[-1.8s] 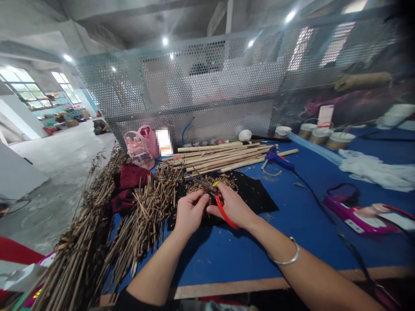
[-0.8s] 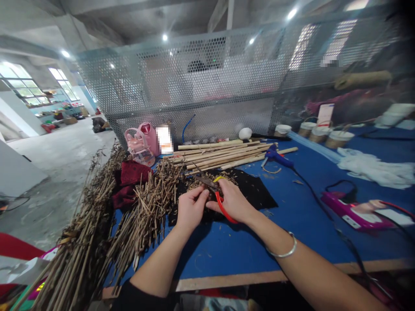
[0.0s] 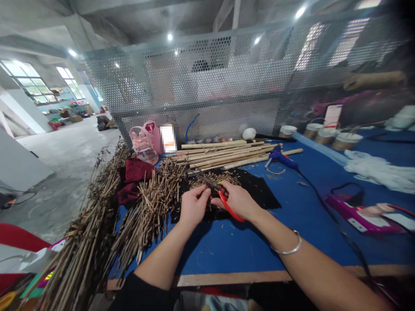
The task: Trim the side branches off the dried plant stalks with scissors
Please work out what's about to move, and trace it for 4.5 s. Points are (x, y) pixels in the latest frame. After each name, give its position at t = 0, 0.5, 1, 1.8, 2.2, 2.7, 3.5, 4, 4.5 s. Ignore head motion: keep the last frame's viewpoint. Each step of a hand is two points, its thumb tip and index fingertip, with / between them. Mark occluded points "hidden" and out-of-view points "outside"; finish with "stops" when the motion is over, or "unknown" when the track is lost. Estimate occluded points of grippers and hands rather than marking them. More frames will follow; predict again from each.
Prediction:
left hand: (210, 190)/(214, 196) (206, 187)/(207, 185) (211, 189)/(209, 193) stops

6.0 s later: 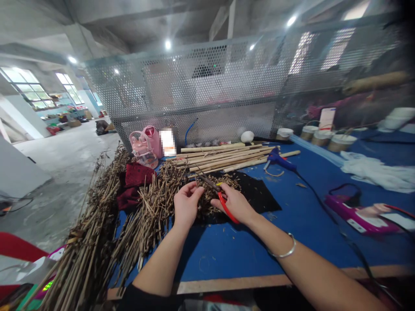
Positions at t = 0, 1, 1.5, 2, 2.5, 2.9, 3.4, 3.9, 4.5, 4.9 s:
left hand: (203, 188)/(199, 183) (210, 192)/(210, 192) (205, 189)/(205, 187) (206, 191)/(207, 191) (204, 189)/(208, 191) (208, 191)/(207, 190) (210, 191)/(209, 192) (207, 190)/(207, 191) (205, 190)/(205, 188) (206, 190)/(210, 193)

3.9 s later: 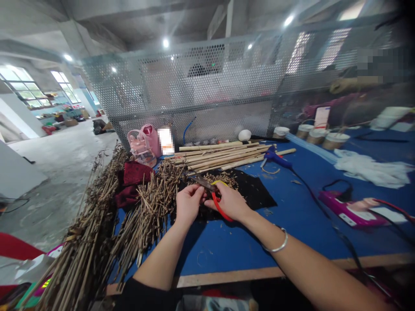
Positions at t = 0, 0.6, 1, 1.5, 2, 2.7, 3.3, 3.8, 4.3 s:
left hand: (205, 187)/(205, 187) (202, 187)/(203, 185) (203, 187)/(207, 190) (203, 186)/(204, 186) (200, 183)/(197, 183) (205, 188)/(205, 189) (199, 183)/(200, 184) (200, 184)/(199, 182) (203, 186)/(204, 188)

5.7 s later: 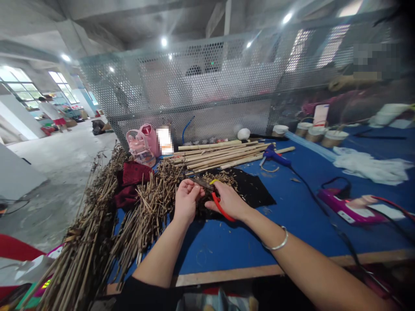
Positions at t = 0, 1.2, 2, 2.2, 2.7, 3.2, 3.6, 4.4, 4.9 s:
red and yellow handled scissors: (212, 191) (212, 192) (229, 181) (228, 182) (225, 183) (224, 184) (223, 183) (222, 180) (219, 180)
long thin dried stalk: hidden hidden hidden hidden hidden hidden (158, 161) (203, 181) (229, 214)
left hand: (201, 185)/(193, 185) (197, 185)/(192, 185) (188, 196)/(186, 196) (168, 198)/(168, 196) (162, 196)/(160, 193) (169, 173)/(162, 177) (160, 166)/(159, 171) (201, 174)/(200, 173) (189, 172)/(198, 171)
right hand: (205, 204)/(212, 193) (206, 203)/(212, 197) (219, 182)/(225, 186) (219, 182)/(224, 186) (216, 185)/(224, 188) (215, 186)/(223, 189) (214, 189)/(223, 190) (212, 193)/(215, 191) (212, 198)/(215, 196)

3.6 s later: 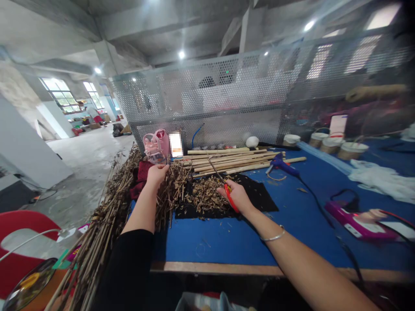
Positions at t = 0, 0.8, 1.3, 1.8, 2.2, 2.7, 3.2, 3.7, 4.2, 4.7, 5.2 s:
red and yellow handled scissors: (226, 186) (224, 182) (221, 181) (221, 184) (221, 185) (240, 175) (216, 188) (220, 190) stops
long thin dried stalk: (168, 162) (207, 181) (228, 212) (227, 216) (226, 216) (235, 193) (221, 212) (218, 217) (225, 221) (222, 218) (221, 213)
left hand: (170, 166)/(169, 170) (205, 175)/(205, 175) (195, 173)/(203, 173) (201, 177)/(199, 182) (206, 184)/(203, 190) (194, 193)/(197, 185) (204, 178)/(203, 176) (216, 187)/(215, 185) (219, 189)/(216, 191) stops
right hand: (217, 190)/(226, 192) (214, 193)/(217, 191) (214, 197)/(217, 196) (212, 197)/(215, 197) (212, 196)/(215, 196) (228, 181)/(233, 180) (210, 200)/(214, 199) (212, 199)/(219, 194) (213, 201)/(222, 197) (213, 199)/(220, 197) (212, 200)/(220, 193)

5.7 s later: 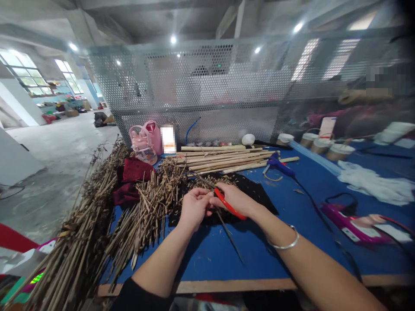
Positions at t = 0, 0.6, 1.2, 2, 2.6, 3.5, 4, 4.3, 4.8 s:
left hand: (217, 191)/(210, 194) (219, 193)/(214, 195) (219, 193)/(217, 193) (218, 194)/(218, 196) (217, 194)/(218, 198) (215, 194)/(217, 196) (216, 194)/(217, 199) (217, 195)/(217, 200) (214, 193)/(213, 199)
right hand: (209, 202)/(219, 197) (214, 200)/(223, 202) (213, 206)/(222, 200) (215, 199)/(222, 204) (214, 203)/(220, 202) (213, 205)/(218, 202) (215, 210)/(221, 200) (214, 211)/(220, 199) (213, 201)/(224, 202)

